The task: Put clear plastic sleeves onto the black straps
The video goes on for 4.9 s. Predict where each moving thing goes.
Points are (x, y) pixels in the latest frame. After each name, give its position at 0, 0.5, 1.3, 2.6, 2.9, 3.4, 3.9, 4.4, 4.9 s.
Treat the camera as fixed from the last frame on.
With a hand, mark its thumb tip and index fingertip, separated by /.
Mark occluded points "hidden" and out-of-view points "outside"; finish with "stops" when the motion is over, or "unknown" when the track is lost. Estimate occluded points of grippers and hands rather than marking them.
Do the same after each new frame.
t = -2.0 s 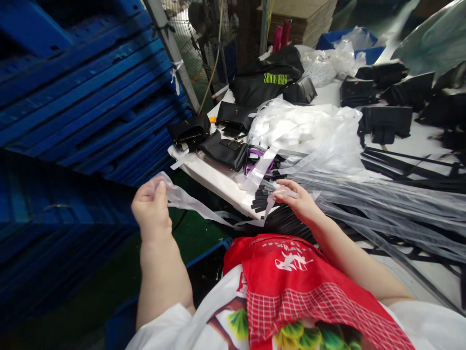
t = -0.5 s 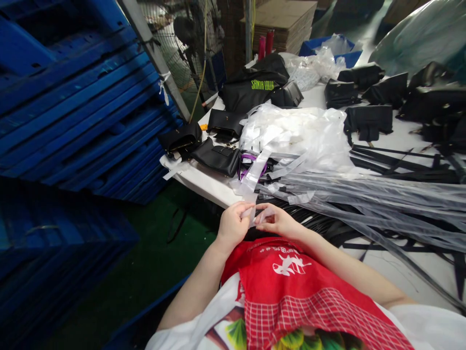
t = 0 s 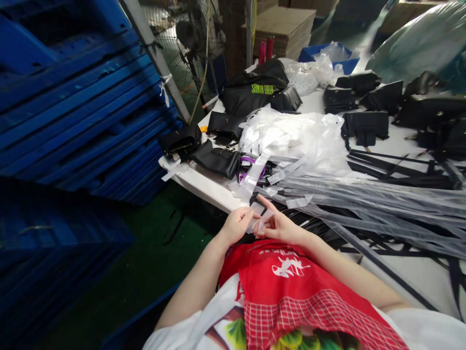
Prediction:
clear plastic sleeve: (256, 216) (249, 213) (256, 204) (247, 204) (249, 205) (248, 204) (253, 203) (259, 201) (234, 211)
black strap: hidden hidden hidden (327, 240) (323, 234) (314, 221) (371, 183) (322, 183) (335, 200)
left hand: (254, 213)/(259, 219) (251, 203)/(244, 215) (260, 202)/(261, 209) (253, 207)/(248, 207) (255, 208)/(252, 208) (254, 208)/(252, 208) (259, 196)/(259, 201) (259, 205)/(263, 206) (239, 212)/(244, 215)
right hand: (259, 233)/(259, 198) (256, 220)/(258, 215) (263, 210)/(257, 199) (330, 237)/(331, 243) (328, 230)/(334, 236) (327, 207)/(324, 210) (363, 164)/(338, 181) (277, 196)/(272, 205) (307, 196)/(301, 188)

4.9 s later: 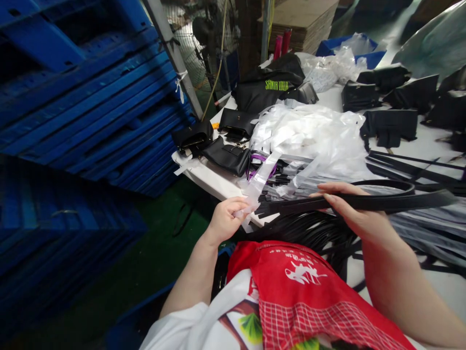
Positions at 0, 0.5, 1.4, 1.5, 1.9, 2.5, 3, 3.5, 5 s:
clear plastic sleeve: (246, 208) (262, 219) (269, 223) (269, 224) (270, 232) (272, 233) (278, 237) (285, 240) (286, 234)
black strap: (357, 202) (358, 206) (340, 199) (362, 204) (369, 221) (321, 211) (300, 206) (309, 211) (316, 192)
left hand: (251, 209)/(256, 212) (259, 224)/(273, 223) (276, 227)/(270, 230) unknown
right hand: (324, 197)/(318, 189) (329, 199)/(320, 194) (318, 209)/(310, 223) (337, 206)/(317, 215) (343, 212)/(322, 214) (295, 211)/(286, 219) (295, 205)/(292, 215) (313, 189)/(301, 192) (313, 188)/(306, 205)

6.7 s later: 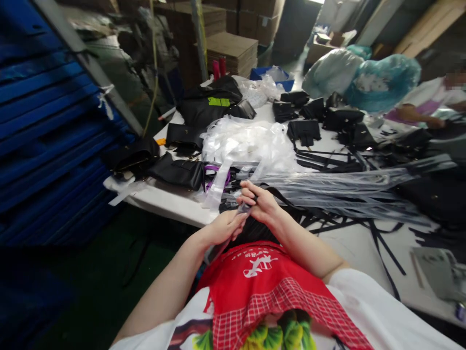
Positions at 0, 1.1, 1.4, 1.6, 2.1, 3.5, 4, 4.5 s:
clear plastic sleeve: (220, 247) (227, 234) (229, 236) (226, 236) (230, 236) (224, 210) (225, 187) (240, 193)
black strap: (248, 202) (252, 203) (241, 212) (255, 206) (252, 211) (243, 156) (256, 84) (267, 130)
left hand: (249, 213)/(241, 228) (241, 220)/(235, 235) (249, 209)/(244, 222) (248, 219)/(240, 233) (248, 219)/(240, 233) (240, 151)/(244, 181) (246, 92)/(246, 146) (273, 103)/(263, 149)
right hand: (247, 180)/(244, 184) (263, 169)/(264, 173) (245, 185)/(244, 190) (267, 177)/(268, 179) (259, 185)/(257, 189) (242, 43)/(221, 101) unknown

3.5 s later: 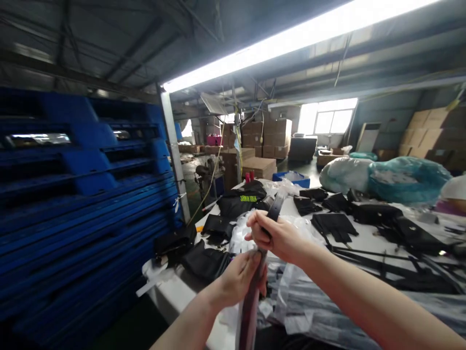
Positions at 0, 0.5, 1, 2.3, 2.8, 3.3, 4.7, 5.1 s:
clear plastic sleeve: (248, 306) (249, 280) (260, 288) (258, 318) (250, 329) (252, 332) (324, 250) (359, 290)
black strap: (261, 258) (264, 223) (272, 243) (262, 297) (253, 309) (254, 314) (324, 250) (359, 290)
clear plastic sleeve: hidden hidden hidden hidden hidden hidden (256, 311) (273, 332)
left hand: (260, 253)/(264, 279) (259, 228)/(263, 250) (273, 229)/(276, 251) (289, 236)/(283, 259) (282, 235)/(276, 259) (280, 242)/(279, 262) (246, 236)/(251, 243) (285, 285)/(281, 290)
right hand: (257, 212)/(250, 228) (259, 194)/(251, 222) (280, 183)/(270, 209) (289, 210)/(282, 200) (284, 216)/(269, 210) (282, 205)/(271, 210) outside (459, 306)/(454, 290)

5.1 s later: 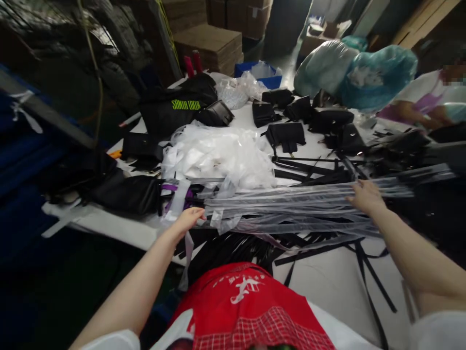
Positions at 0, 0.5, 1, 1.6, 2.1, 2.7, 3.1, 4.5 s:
clear plastic sleeve: (188, 251) (168, 282) (147, 268) (153, 249) (143, 255) (131, 270) (140, 265) (153, 242)
left hand: (209, 209)/(206, 212) (184, 228)/(200, 230) (111, 224)/(144, 218) (149, 235)/(153, 233) (148, 248)/(148, 239) (140, 269)/(151, 262) (149, 261)/(145, 265) (124, 222)/(140, 224)
right hand: (346, 197)/(350, 188) (198, 269)/(198, 248) (152, 263)/(166, 263) (166, 253)/(173, 257) (142, 262)/(161, 254) (131, 260)/(148, 255) (147, 248)/(158, 249) (191, 201)/(184, 195)

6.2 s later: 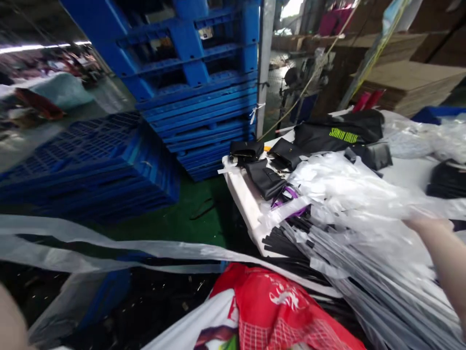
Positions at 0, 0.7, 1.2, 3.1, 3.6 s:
clear plastic sleeve: hidden (265, 220) (260, 233) hidden hidden

